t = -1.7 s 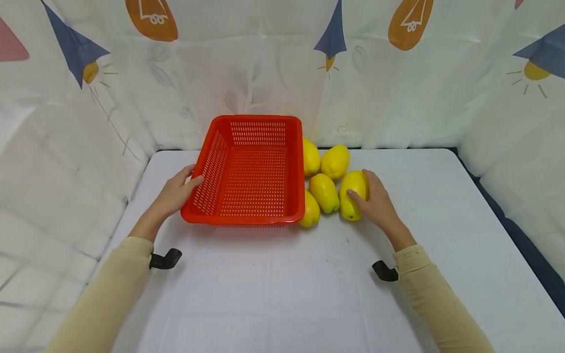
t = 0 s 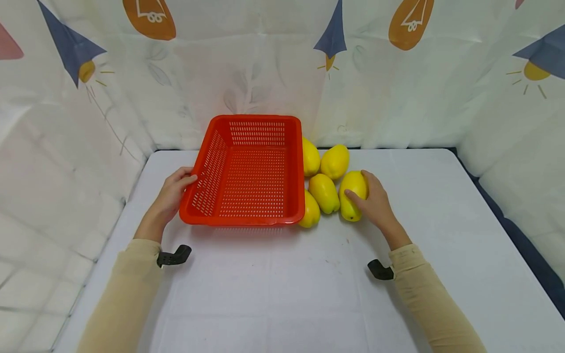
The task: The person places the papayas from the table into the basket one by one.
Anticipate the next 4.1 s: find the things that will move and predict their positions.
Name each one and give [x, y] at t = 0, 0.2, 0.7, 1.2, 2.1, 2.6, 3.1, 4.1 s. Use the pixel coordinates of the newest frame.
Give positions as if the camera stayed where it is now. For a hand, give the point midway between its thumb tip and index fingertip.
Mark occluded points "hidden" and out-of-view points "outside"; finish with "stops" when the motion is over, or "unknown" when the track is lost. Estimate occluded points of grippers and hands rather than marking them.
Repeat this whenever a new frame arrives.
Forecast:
large yellow papaya: [353, 196] [353, 196] [353, 196] [353, 192] [353, 185] [346, 182] [337, 177] [324, 173]

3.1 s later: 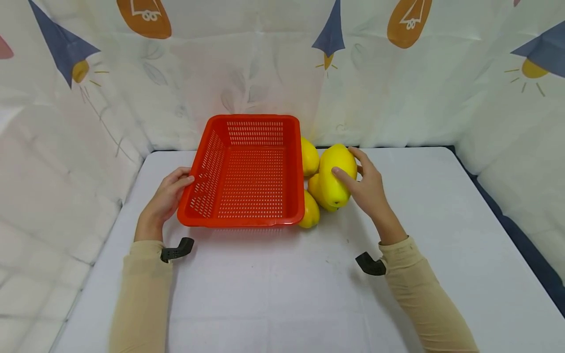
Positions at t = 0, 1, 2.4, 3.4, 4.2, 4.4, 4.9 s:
large yellow papaya: [336, 176] [324, 173] [305, 172] [296, 173] [287, 174] [284, 174] [279, 176]
right hand: [333, 157] [319, 155] [299, 154] [287, 154] [277, 155] [274, 155] [268, 156]

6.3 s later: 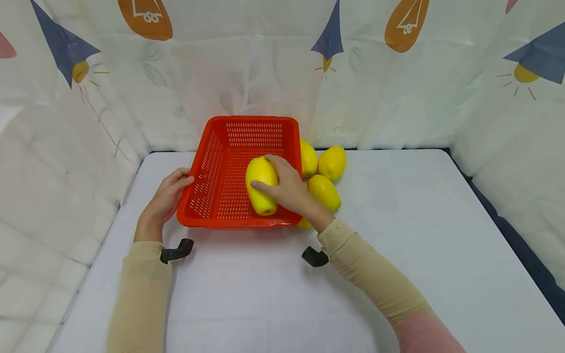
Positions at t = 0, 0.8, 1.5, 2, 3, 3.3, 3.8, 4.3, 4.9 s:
large yellow papaya: [262, 185] [255, 190] [253, 193] [235, 193] [225, 191] stops
right hand: [248, 169] [239, 175] [237, 179] [238, 182] [249, 171] [252, 167] [260, 163] [270, 160] [287, 157]

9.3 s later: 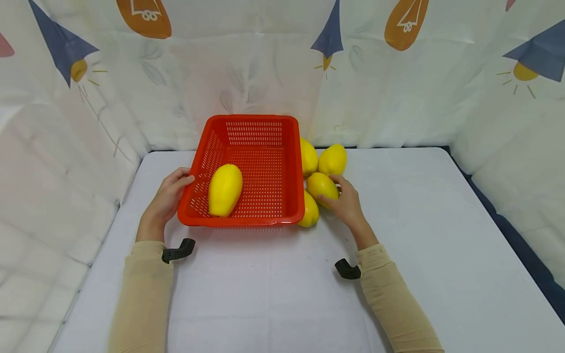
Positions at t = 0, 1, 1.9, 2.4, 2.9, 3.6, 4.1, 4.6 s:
yellow papaya with greenish tip: [323, 190] [324, 187] [324, 184] [324, 181] [323, 180] [322, 177] [320, 176] [315, 176]
right hand: [316, 186] [318, 182] [318, 180] [318, 178] [318, 176] [317, 173] [314, 173] [309, 172]

